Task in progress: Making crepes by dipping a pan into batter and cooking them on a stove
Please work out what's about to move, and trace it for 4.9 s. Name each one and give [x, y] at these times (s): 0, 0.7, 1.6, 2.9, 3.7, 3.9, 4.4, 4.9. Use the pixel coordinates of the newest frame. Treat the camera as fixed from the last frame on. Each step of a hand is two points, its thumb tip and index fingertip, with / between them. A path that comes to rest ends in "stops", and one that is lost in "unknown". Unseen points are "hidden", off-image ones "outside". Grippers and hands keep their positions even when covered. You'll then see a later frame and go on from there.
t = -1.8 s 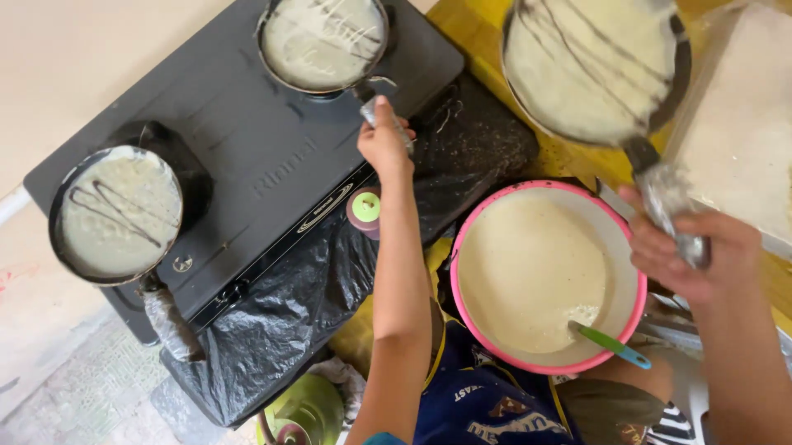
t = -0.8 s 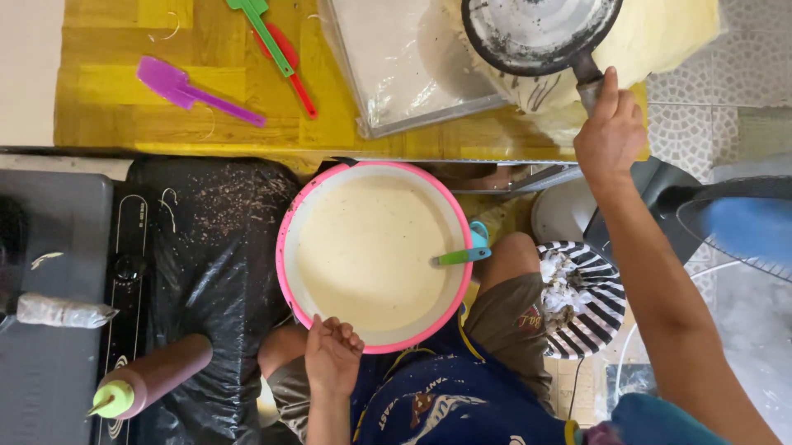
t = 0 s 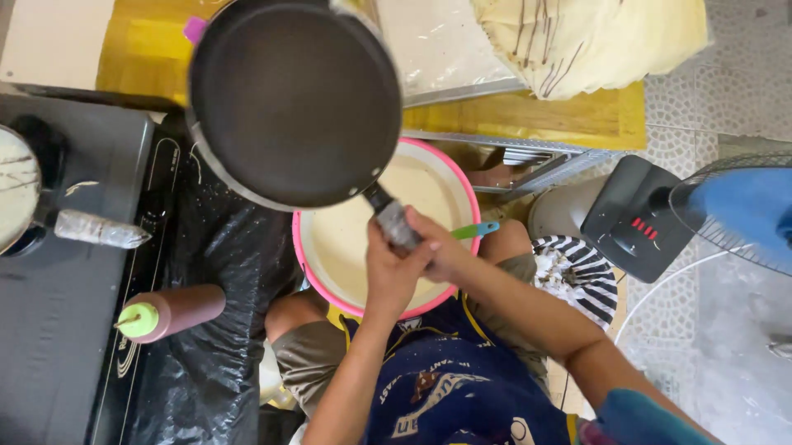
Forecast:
black frying pan with wrapped handle: [295, 104] outside outside [100, 390] [385, 256] [356, 256] outside [231, 249]
chocolate squeeze bottle with green cap: [173, 311] hidden hidden [215, 252] [436, 253] [446, 283] [181, 284] [178, 283]
green silicone spatula: outside outside outside hidden hidden hidden hidden [318, 28]
crepe with chocolate stripes: [538, 37] outside outside hidden [527, 53] stops
left hand: [443, 245]/[396, 208] outside outside [238, 439]/[247, 442] [391, 345]/[393, 354] [372, 350]/[371, 364] outside [298, 355]/[309, 347]
right hand: [406, 209]/[388, 224] outside outside [215, 262]/[209, 217] [432, 286]/[442, 242] [428, 315]/[441, 264] [185, 316]/[172, 258] [314, 32]/[309, 1]

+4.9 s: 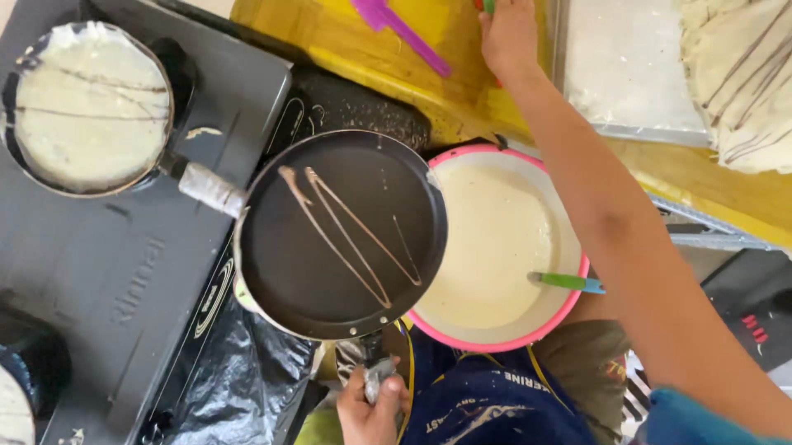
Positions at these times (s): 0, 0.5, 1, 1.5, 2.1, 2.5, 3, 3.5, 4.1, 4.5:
black frying pan with wrapped handle: [340, 235] [475, 182] [700, 367] [654, 270] [400, 235] [436, 265] [431, 271] [450, 235] [432, 229] [459, 203]
ladle with green handle: [563, 281] [563, 281] [563, 281] [563, 281] [563, 281] [555, 258] [554, 258] [584, 270] [549, 238] [564, 273]
green silicone spatula: [488, 6] [640, 79] [757, 414] [747, 277] hidden hidden hidden hidden hidden hidden
left hand: [393, 374]/[396, 361] [473, 308]/[467, 311] [619, 430]/[595, 435] [558, 414]/[542, 410] [419, 356]/[403, 365] [433, 373]/[425, 374] [428, 370]/[415, 384] [417, 313]/[388, 321] [414, 302]/[421, 322] [463, 311]/[470, 318]
right hand: [484, 10]/outside [611, 111]/[610, 87] outside [708, 334]/[701, 329] [535, 221]/[539, 195] [577, 258]/[580, 255] [599, 277]/[594, 275] [671, 314]/[653, 277] [637, 299]/[629, 271] [678, 353]/[659, 320]

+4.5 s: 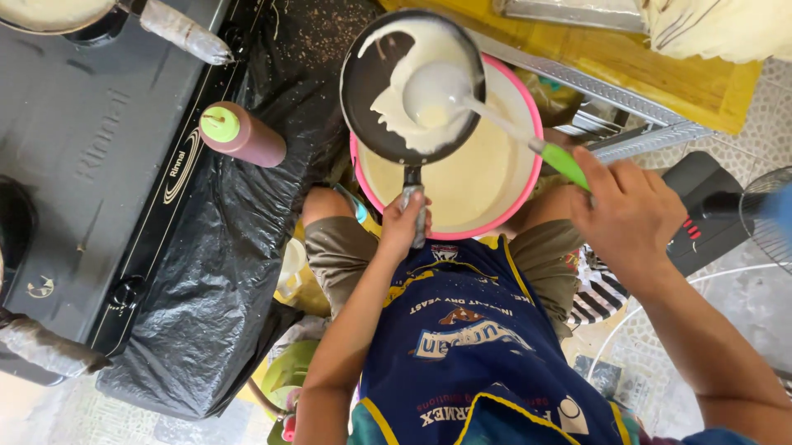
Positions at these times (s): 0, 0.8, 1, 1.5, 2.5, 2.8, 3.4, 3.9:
black frying pan with wrapped handle: [412, 87] [489, 130] [491, 130] [496, 131] [453, 148] [442, 146] [435, 130] [25, 185]
black frying pan with wrapped handle: [47, 345] [47, 345] [47, 345] [47, 345] [47, 345] [47, 345] [47, 345] outside
ladle with green handle: [501, 124] [552, 121] [550, 131] [568, 125] [502, 203] [493, 220] [507, 225] [507, 225]
left hand: [419, 194]/[427, 205] [445, 220]/[434, 233] [452, 225]/[444, 238] [452, 228]/[450, 243] [385, 221]/[366, 211] [378, 215]/[374, 222] [438, 239]/[436, 224] [156, 278]/[182, 285]
right hand: [596, 183]/[579, 150] [602, 188]/[612, 156] [611, 195]/[617, 162] [630, 198]/[636, 163] [535, 227]/[528, 212] [501, 239]/[507, 220] [109, 320]/[132, 299] outside

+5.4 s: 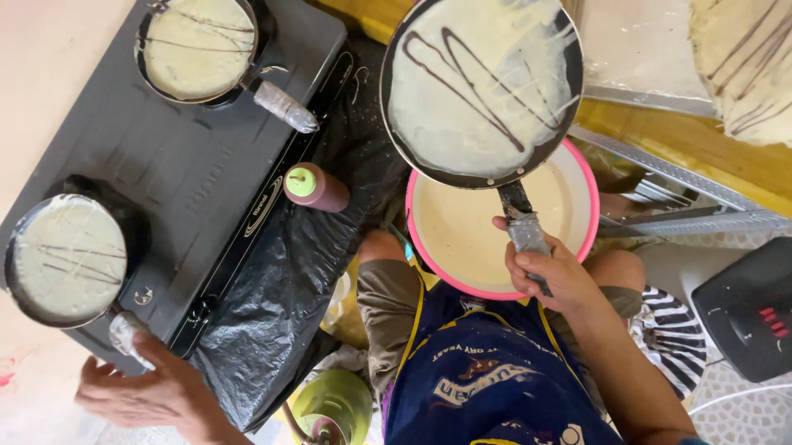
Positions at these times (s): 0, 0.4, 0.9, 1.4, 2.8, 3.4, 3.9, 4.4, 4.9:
black frying pan with wrapped handle: [198, 44] [198, 44] [198, 44] [165, 51] outside outside [608, 29] [80, 322] [390, 229]
black frying pan with wrapped handle: [481, 87] [499, 82] [506, 82] [375, 45] [301, 132] stops
chocolate squeeze bottle with green cap: [317, 188] [317, 188] [317, 188] [317, 188] [317, 188] [317, 188] [317, 188] [317, 188] [463, 254]
left hand: [131, 334]/[100, 359] [252, 111]/[248, 140] [301, 102]/[272, 138] [222, 103]/[211, 112] [567, 250]/[541, 267] [547, 256]/[527, 271] [573, 235]/[544, 192] [289, 375]/[278, 378] [401, 321]/[392, 343]
right hand: [516, 259]/[495, 222] [538, 221]/[519, 198] [569, 198]/[533, 192] [453, 143]/[431, 143] [791, 187]/outside outside [623, 157]/[617, 167] [325, 229]/[354, 161] [447, 290]/[440, 221]

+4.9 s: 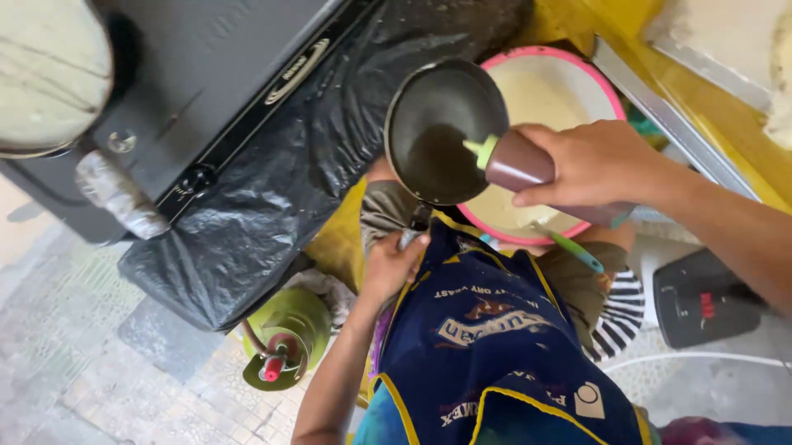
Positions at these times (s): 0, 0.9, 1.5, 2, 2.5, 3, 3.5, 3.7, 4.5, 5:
black frying pan with wrapped handle: [445, 132] [389, 93] [449, 112] [524, 136] [547, 124] [524, 102] [592, 102] [587, 152] [615, 156] [618, 155]
chocolate squeeze bottle with green cap: [538, 171] [565, 101] [342, 80] stops
ladle with green handle: [569, 247] [569, 247] [600, 217] [630, 187] [620, 179] [650, 114] [621, 162] [644, 154] [701, 151] [699, 150]
left hand: [426, 237]/[410, 258] [396, 239]/[395, 256] [421, 261]/[405, 274] [454, 209]/[418, 219] [480, 179]/[460, 201] [457, 182]/[461, 202] [519, 181]/[514, 206] [532, 188]/[513, 210] [524, 234]/[511, 242] [525, 234]/[514, 246]
right hand: [511, 207]/[510, 134] [539, 111]/[568, 52] [530, 223]/[549, 202] [673, 221]/[671, 216] [682, 246]/[676, 199] [684, 203]/[697, 159] [674, 242]/[667, 202] [676, 235]/[686, 196] [712, 242]/[732, 202] [713, 241]/[729, 194]

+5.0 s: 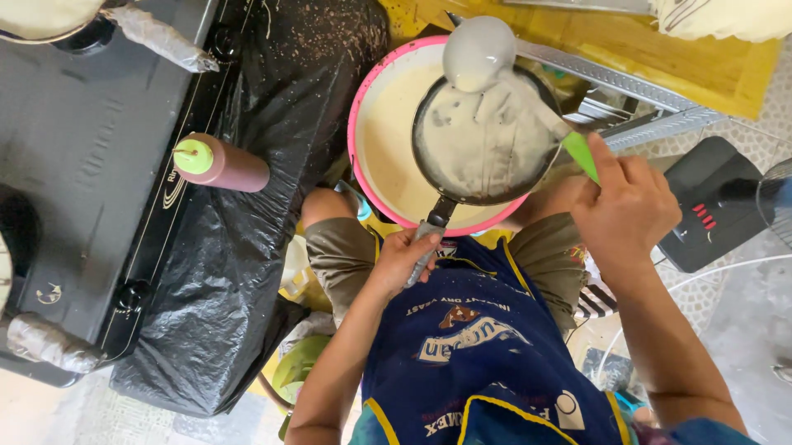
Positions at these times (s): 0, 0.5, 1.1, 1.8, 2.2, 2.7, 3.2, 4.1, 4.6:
black frying pan with wrapped handle: [486, 133] [476, 140] [438, 130] [469, 133] [472, 130] [445, 139] [413, 118] outside outside
black frying pan with wrapped handle: [47, 15] [47, 15] [47, 15] [47, 15] [47, 15] [47, 15] [47, 15] outside outside
ladle with green handle: [538, 109] [531, 106] [512, 115] [494, 94] [510, 92] [515, 174] [497, 214] [510, 218] [510, 218]
left hand: [438, 236]/[437, 248] [426, 242]/[425, 254] [406, 224]/[391, 244] [420, 226]/[411, 241] [421, 226]/[418, 236] [371, 226]/[358, 212] [389, 221]/[376, 218] [254, 72]/[272, 93] [150, 17]/[182, 35]
right hand: [604, 184]/[593, 136] [600, 192]/[593, 137] [567, 180]/[574, 149] [555, 171]/[545, 147] [569, 172]/[560, 146] [559, 215]/[543, 193] [522, 234]/[512, 216] outside [545, 96]/[494, 94]

